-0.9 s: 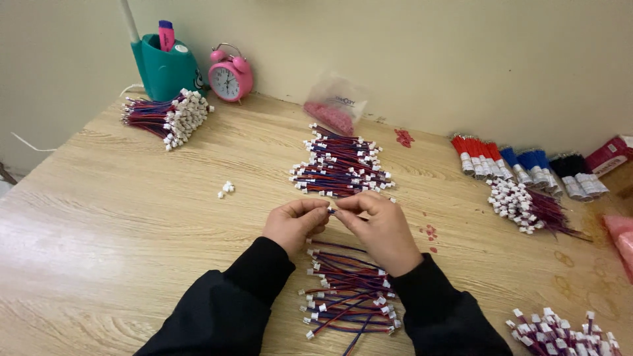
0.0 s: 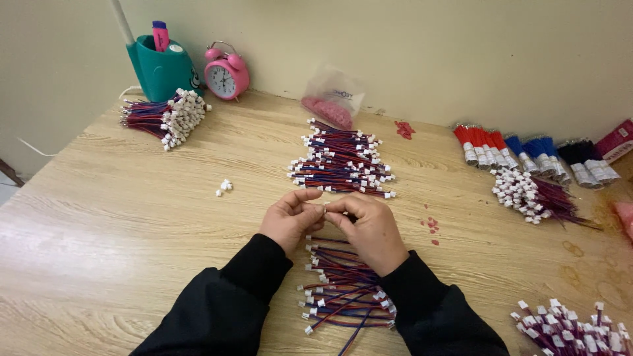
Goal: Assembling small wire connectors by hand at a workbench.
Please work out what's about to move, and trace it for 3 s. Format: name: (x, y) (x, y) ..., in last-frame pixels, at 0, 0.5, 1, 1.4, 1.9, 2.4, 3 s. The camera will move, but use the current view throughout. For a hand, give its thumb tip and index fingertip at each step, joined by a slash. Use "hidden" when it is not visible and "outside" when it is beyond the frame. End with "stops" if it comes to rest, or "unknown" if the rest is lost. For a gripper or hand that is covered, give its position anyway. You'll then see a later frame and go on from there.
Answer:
red and blue wire with white connectors: (330, 209) (331, 209) (349, 211) (341, 212) (345, 217) stops
left hand: (323, 209)/(318, 195) (329, 212)/(327, 196) (323, 210)/(326, 209) (321, 211)/(324, 202) (321, 212)/(323, 204) stops
right hand: (327, 212)/(322, 207) (332, 216)/(327, 209) (363, 215)/(370, 212) (356, 215)/(364, 213) (429, 222)/(431, 220) (421, 214)/(423, 211) (382, 213)/(385, 216)

